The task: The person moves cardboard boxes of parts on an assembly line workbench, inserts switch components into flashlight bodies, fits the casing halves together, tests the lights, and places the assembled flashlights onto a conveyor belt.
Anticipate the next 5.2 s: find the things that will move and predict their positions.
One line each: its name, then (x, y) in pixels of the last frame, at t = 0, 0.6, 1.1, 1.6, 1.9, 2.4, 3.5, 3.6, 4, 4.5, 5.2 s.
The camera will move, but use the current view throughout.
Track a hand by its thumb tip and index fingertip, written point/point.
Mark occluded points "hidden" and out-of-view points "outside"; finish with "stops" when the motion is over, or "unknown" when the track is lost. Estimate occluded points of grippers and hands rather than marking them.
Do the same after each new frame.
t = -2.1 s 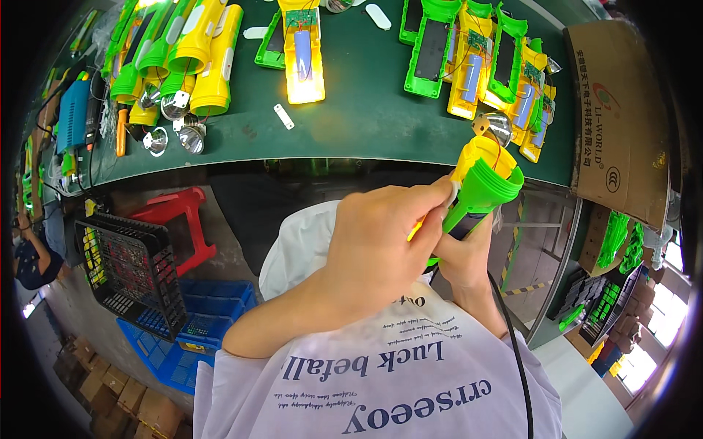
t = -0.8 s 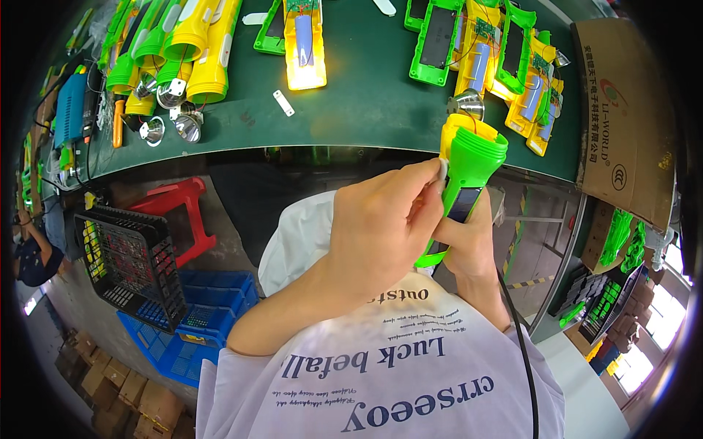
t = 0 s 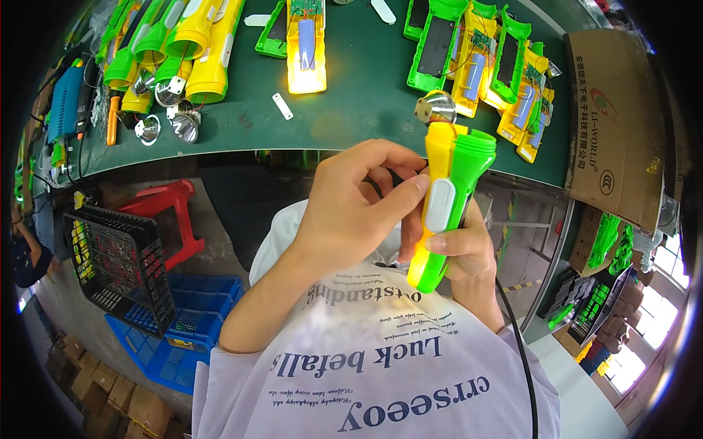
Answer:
green and yellow flashlight: (446, 201) (418, 199) (404, 219) (409, 199) (419, 207) (447, 202) (478, 184) (480, 182) (484, 180) (471, 188) (459, 201)
white oval side cover: (439, 205) (397, 209) (407, 227) (422, 195) hidden hidden hidden hidden hidden hidden hidden
handful of small white switches: hidden hidden hidden hidden hidden hidden hidden hidden (660, 125) (594, 40) outside
left hand: (418, 189)/(414, 178) (429, 202)/(413, 179) (407, 187)/(436, 162) (398, 119)/(432, 132) (449, 148)/(440, 148) (351, 51)/(340, 60) (662, 139)/(658, 101) (661, 146)/(658, 106) (657, 133)/(651, 110) unknown
right hand: (427, 248)/(410, 202) (379, 254)/(389, 213) (399, 279)/(382, 246) (417, 260)/(376, 238) (412, 269)/(381, 224) (430, 261)/(417, 224) (456, 218)/(459, 192) (461, 211)/(462, 187) (466, 208)/(466, 185) (446, 227)/(449, 198) (430, 246)/(434, 217)

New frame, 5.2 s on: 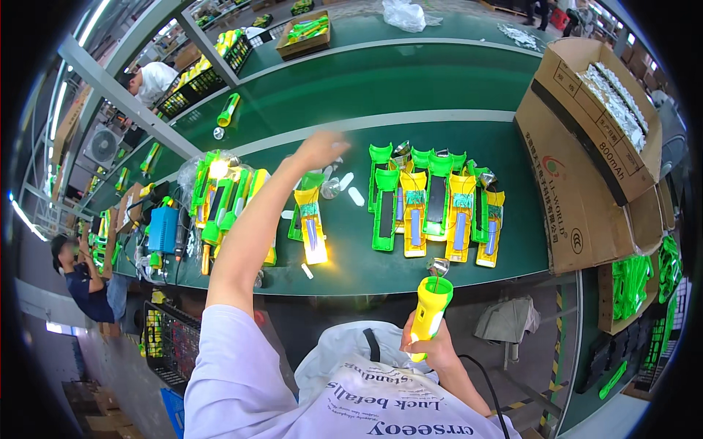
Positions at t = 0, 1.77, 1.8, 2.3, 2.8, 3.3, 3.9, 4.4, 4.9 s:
green and yellow flashlight: (428, 315) (386, 296) (387, 297) (386, 297) (385, 305) (381, 309) stops
handful of small white switches: (333, 148) (346, 165) stops
left hand: (347, 145)/(337, 148) (355, 309)/(357, 295) (356, 310)/(358, 295) (347, 309)/(349, 303) (367, 311)/(367, 302) (365, 309)/(358, 303) (368, 319)/(362, 307) (356, 318)/(356, 313) (362, 312)/(361, 309)
right hand: (408, 349)/(410, 329) (371, 339)/(367, 305) (371, 339)/(367, 305) (372, 346)/(363, 312) (373, 354)/(361, 321) (371, 359)/(363, 334) (368, 356)/(355, 321) stops

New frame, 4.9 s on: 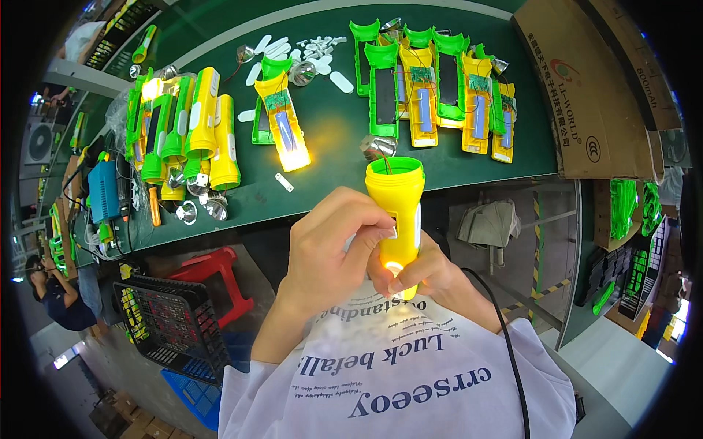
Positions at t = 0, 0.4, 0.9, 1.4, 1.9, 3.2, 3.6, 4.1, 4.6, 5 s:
green and yellow flashlight: (399, 219) (394, 223) (379, 230) (372, 234) (374, 236) (382, 177) outside outside stops
small white switch button: (392, 232) (386, 224) (372, 232) (365, 232) (365, 230) hidden hidden hidden hidden hidden
left hand: (383, 228)/(385, 225) (369, 222)/(364, 236) (369, 231)/(393, 211) (366, 230)/(383, 216) (365, 228)/(385, 214) (360, 188)/(353, 133) outside outside outside (251, 139)/(240, 137)
right hand: (399, 286)/(366, 241) (396, 288)/(369, 249) (386, 300)/(358, 266) (379, 298)/(365, 280) (377, 295)/(360, 270) (434, 181)/(425, 144) (462, 184)/(465, 178) (463, 193)/(465, 189) (455, 171)/(457, 166) (312, 147)/(320, 123)

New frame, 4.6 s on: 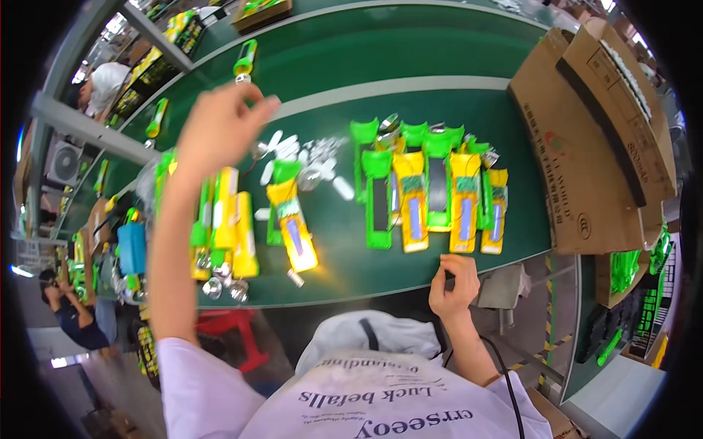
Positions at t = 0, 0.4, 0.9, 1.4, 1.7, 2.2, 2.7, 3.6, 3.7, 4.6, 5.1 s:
yellow casing half with battery: (292, 226) (292, 226) (316, 218) (334, 231) (338, 234) (340, 238) (344, 233) (226, 210) stops
green casing half with solar panel: (275, 219) (275, 219) (292, 204) (290, 214) (293, 226) (302, 236) (328, 243) (208, 212) stops
left hand: (276, 106)/(262, 101) (269, 236)/(259, 232) (290, 228)/(281, 232) (280, 246)/(275, 221) (277, 262)/(275, 232) (304, 278)/(293, 249) (342, 280)/(314, 251) (191, 210)/(172, 202) (157, 203)/(140, 198) (179, 187)/(160, 179) (185, 167)/(170, 159)
right hand: (447, 265)/(448, 262) (320, 248)/(328, 224) (306, 227)/(323, 216) (343, 218)/(328, 222) (358, 218)/(326, 219) (356, 226)/(325, 227) (348, 240)/(322, 231) (348, 269)/(341, 254) (346, 270)/(338, 258) (343, 271)/(337, 269) (343, 272)/(336, 271)

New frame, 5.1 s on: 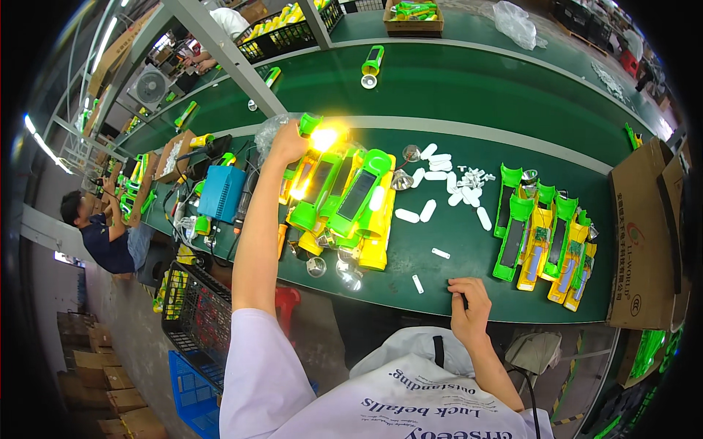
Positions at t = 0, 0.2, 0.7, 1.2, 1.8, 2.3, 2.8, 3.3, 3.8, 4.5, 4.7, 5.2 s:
yellow casing half with battery: (302, 170) (306, 166) (304, 152) (613, 331) (510, 306) (500, 305) (501, 304) (506, 309) stops
green casing half with solar panel: (298, 143) (301, 139) (278, 134) (393, 119) (480, 279) (464, 297) (478, 292) (486, 297) (490, 297) (489, 298) (487, 298) (485, 303)
left hand: (318, 138)/(300, 123) (316, 135)/(301, 124) (287, 120)/(272, 108) (423, 124)/(414, 68) (495, 256)/(498, 244) (451, 292)/(466, 284) (475, 325)/(467, 286) (480, 327)/(476, 295) (482, 331)/(477, 300) stops
right hand: (458, 292)/(454, 290) (458, 293)/(455, 290) (458, 293)/(455, 290) (449, 278)/(464, 227) (514, 289)/(486, 274) (512, 293)/(479, 291) (509, 295)/(487, 290) (509, 299)/(486, 287) (515, 299)/(492, 288) (513, 302)/(491, 293) (510, 303)/(488, 293) (510, 305)/(484, 292)

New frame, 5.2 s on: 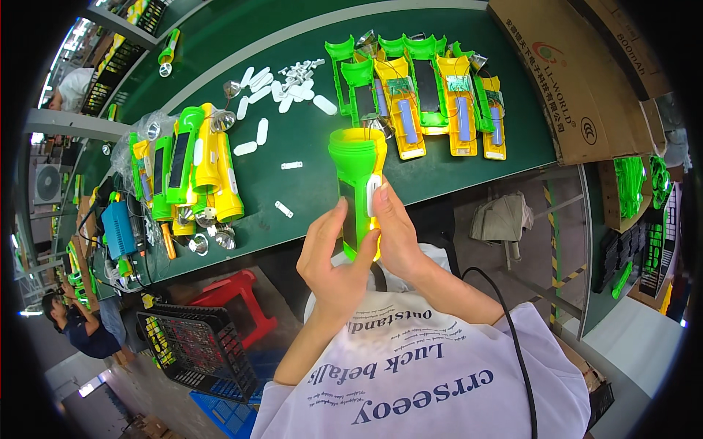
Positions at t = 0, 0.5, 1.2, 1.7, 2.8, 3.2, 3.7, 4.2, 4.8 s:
yellow casing half with battery: (376, 192) (385, 183) (421, 204) (416, 204) (412, 202) (409, 208) (404, 198) stops
green casing half with solar panel: (354, 195) (399, 191) (439, 209) (436, 210) (431, 209) (430, 212) (424, 211) (422, 212) (427, 215)
white oval side cover: (263, 132) (263, 132) (263, 132) (263, 132) (294, 134) (329, 158) (395, 207) (401, 199) (398, 219)
left hand: (371, 234)/(343, 202) (388, 231)/(368, 202) (282, 182)/(282, 169) (261, 130)/(250, 131) (292, 140)/(286, 131) (291, 148)/(303, 125) (388, 224)/(386, 194) (401, 220)/(394, 187) (401, 228)/(399, 209)
right hand: (381, 184)/(347, 183) (392, 196)/(376, 173) (413, 247)/(407, 198) (413, 249)/(404, 199) (410, 246)/(400, 200) (407, 249)/(402, 207) (395, 243)/(397, 201) (395, 243)/(402, 198) (396, 253)/(393, 216)

